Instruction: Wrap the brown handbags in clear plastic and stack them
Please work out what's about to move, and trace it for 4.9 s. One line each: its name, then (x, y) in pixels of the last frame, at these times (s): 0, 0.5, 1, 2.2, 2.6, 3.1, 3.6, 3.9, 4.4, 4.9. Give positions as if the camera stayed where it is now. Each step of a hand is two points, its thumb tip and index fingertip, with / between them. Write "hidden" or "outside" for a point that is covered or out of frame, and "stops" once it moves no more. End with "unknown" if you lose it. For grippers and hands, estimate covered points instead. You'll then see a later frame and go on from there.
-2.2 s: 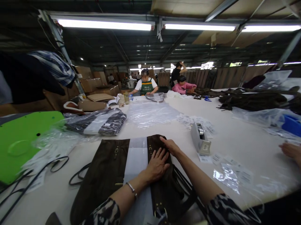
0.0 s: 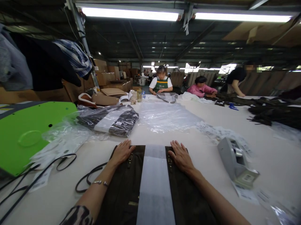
brown handbag with white paper band: (154, 191) (155, 195) (159, 197) outside stops
clear plastic bag: (166, 116) (166, 116) (166, 116) (167, 117) (168, 118) (171, 117) (166, 118) (157, 131) (143, 135) (151, 140)
left hand: (132, 148)/(131, 144) (132, 149)/(133, 146) (124, 150)/(126, 146) (152, 122)/(151, 121) (153, 120)/(152, 120) (152, 112)/(150, 114) (128, 110)/(128, 117) (102, 136)/(110, 132) (73, 150)/(84, 157) (77, 151)/(88, 155)
right hand: (170, 154)/(170, 145) (172, 140)/(175, 134) (175, 145)/(178, 141) (178, 147)/(173, 143) (177, 145)/(173, 143) (175, 144)/(174, 142) (169, 136)/(179, 126) (155, 144)/(155, 125) (159, 164)/(158, 161) (170, 173)/(171, 175)

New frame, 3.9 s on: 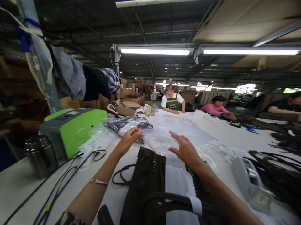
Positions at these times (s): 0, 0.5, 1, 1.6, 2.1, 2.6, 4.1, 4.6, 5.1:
clear plastic bag: (172, 137) (157, 144) (167, 150) (208, 105) (208, 103) (207, 101) (158, 151) (154, 155) (153, 157)
left hand: (140, 133)/(141, 132) (125, 138)/(127, 145) (127, 138)/(130, 144) (149, 139)/(148, 127) (165, 169)/(161, 143) (164, 144)/(162, 154) (166, 152)/(166, 157) (159, 158)/(160, 162) (166, 168)/(165, 176)
right hand: (171, 146)/(171, 131) (176, 154)/(175, 154) (183, 161)/(184, 164) (236, 36)/(239, 38) unknown

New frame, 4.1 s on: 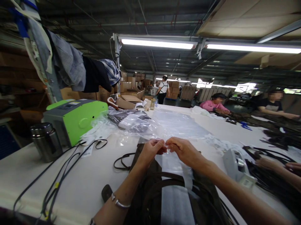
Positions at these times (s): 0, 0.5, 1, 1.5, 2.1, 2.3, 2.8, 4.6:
clear plastic bag: (158, 139) (154, 143) (153, 143) (166, 146) (172, 150) (174, 150) (175, 161) (168, 132)
left hand: (164, 140)/(164, 145) (158, 145)/(159, 149) (164, 154)/(163, 160) (130, 145)/(126, 135) outside (189, 214)/(184, 176) (162, 137)/(164, 136) (144, 140)/(144, 142)
right hand: (171, 145)/(166, 147) (168, 151)/(164, 152) (164, 156)/(167, 159) (184, 122)/(187, 125) (178, 116)/(182, 119) (171, 124)/(174, 125) (166, 141)/(171, 135) (192, 145)/(195, 152)

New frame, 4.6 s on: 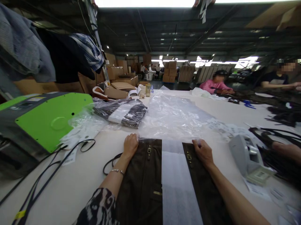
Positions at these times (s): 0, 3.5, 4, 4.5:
brown handbag with white paper band: (174, 184) hidden (170, 152) (170, 153)
clear plastic bag: (167, 124) hidden (170, 137) (172, 145)

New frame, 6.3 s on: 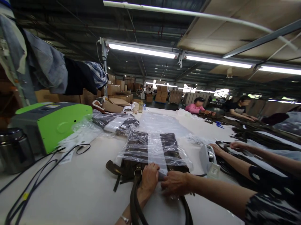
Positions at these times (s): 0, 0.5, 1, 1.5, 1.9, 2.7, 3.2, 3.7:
left hand: (156, 172)/(160, 171) (155, 173)/(159, 172) (157, 170)/(161, 170) (157, 160)/(159, 159) (164, 165)/(165, 165) (114, 169)/(112, 166) (132, 165)/(134, 166) unknown

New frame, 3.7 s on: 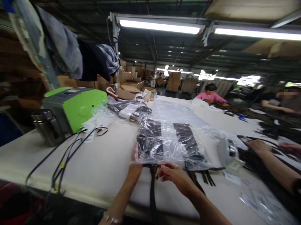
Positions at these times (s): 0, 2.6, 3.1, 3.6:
brown handbag with white paper band: (168, 145) (175, 176) (175, 176) hidden
clear plastic bag: hidden hidden (176, 147) (181, 159)

